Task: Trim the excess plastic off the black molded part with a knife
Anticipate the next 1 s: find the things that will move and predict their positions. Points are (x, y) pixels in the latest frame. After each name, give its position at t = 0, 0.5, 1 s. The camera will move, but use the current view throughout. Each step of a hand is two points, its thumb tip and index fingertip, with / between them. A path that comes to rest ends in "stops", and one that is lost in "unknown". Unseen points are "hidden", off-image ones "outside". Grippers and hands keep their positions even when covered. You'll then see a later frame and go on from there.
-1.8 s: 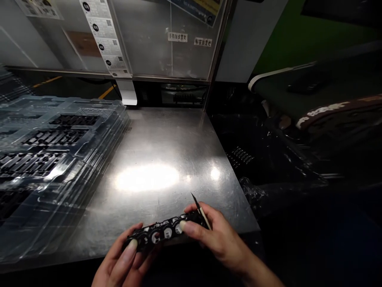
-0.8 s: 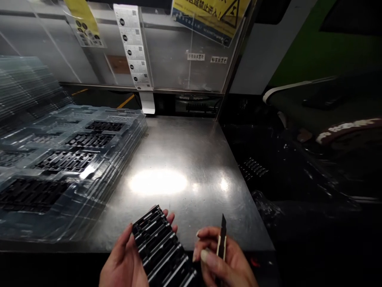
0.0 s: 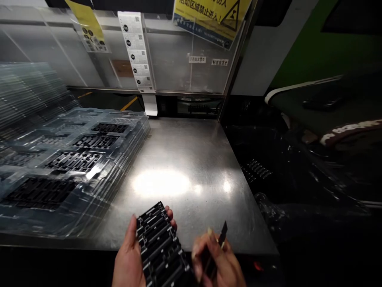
black molded plastic part: (162, 248) (181, 267) (168, 255)
slim utility knife: (217, 249) (214, 233) (218, 231)
right hand: (208, 230)/(194, 253) (190, 229)/(194, 246) (195, 220)/(193, 235)

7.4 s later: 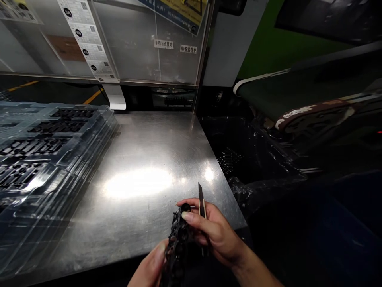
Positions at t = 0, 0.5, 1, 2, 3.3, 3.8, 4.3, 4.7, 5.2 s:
black molded plastic part: (178, 246) (150, 234) (141, 224) (170, 232) hidden (170, 235) (167, 234) (144, 225) (146, 225)
slim utility knife: (202, 214) (190, 241) (187, 238) (189, 215) (190, 228) (192, 227) (204, 212) (191, 235) (191, 236)
right hand: (183, 213)/(177, 205) (164, 258)/(160, 248) (162, 242)/(171, 257) (167, 219)/(169, 201) (187, 231)/(184, 229) (192, 228)/(189, 219) (190, 197)/(192, 212) (167, 245)/(170, 228) (166, 244)/(172, 229)

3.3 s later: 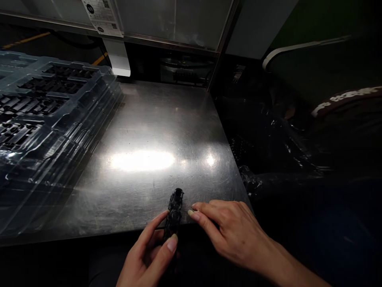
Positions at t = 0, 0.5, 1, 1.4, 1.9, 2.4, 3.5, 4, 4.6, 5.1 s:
black molded plastic part: hidden (175, 216) (172, 215) (148, 204) (150, 205) (153, 208) (159, 208) stops
slim utility knife: (197, 211) (200, 211) (214, 198) (201, 221) (200, 222) (195, 227) (171, 231) (172, 233) (172, 229) (169, 223)
right hand: (194, 215)/(189, 211) (201, 213)/(197, 202) (200, 181)/(200, 196) (175, 230)/(176, 209) (174, 227)/(178, 211) (184, 229)/(176, 218) (169, 235)/(182, 242) (171, 236)/(180, 243) (171, 235)/(185, 234) (168, 228)/(182, 222)

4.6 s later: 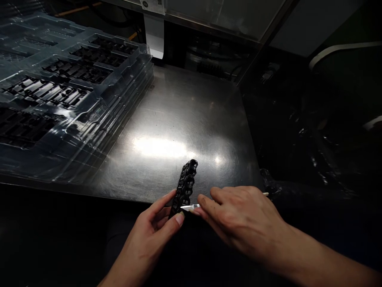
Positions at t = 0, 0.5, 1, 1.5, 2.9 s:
slim utility knife: (198, 206) (195, 202) (196, 210) (199, 212) (213, 197)
left hand: (184, 211)/(180, 191) (185, 210)/(182, 189) (180, 210)/(177, 193) (185, 207)/(179, 196) (191, 201)/(180, 190)
right hand: (199, 211)/(208, 214) (196, 204)/(206, 203) (199, 211)/(200, 212) (204, 218)/(200, 206) (188, 198)/(192, 187)

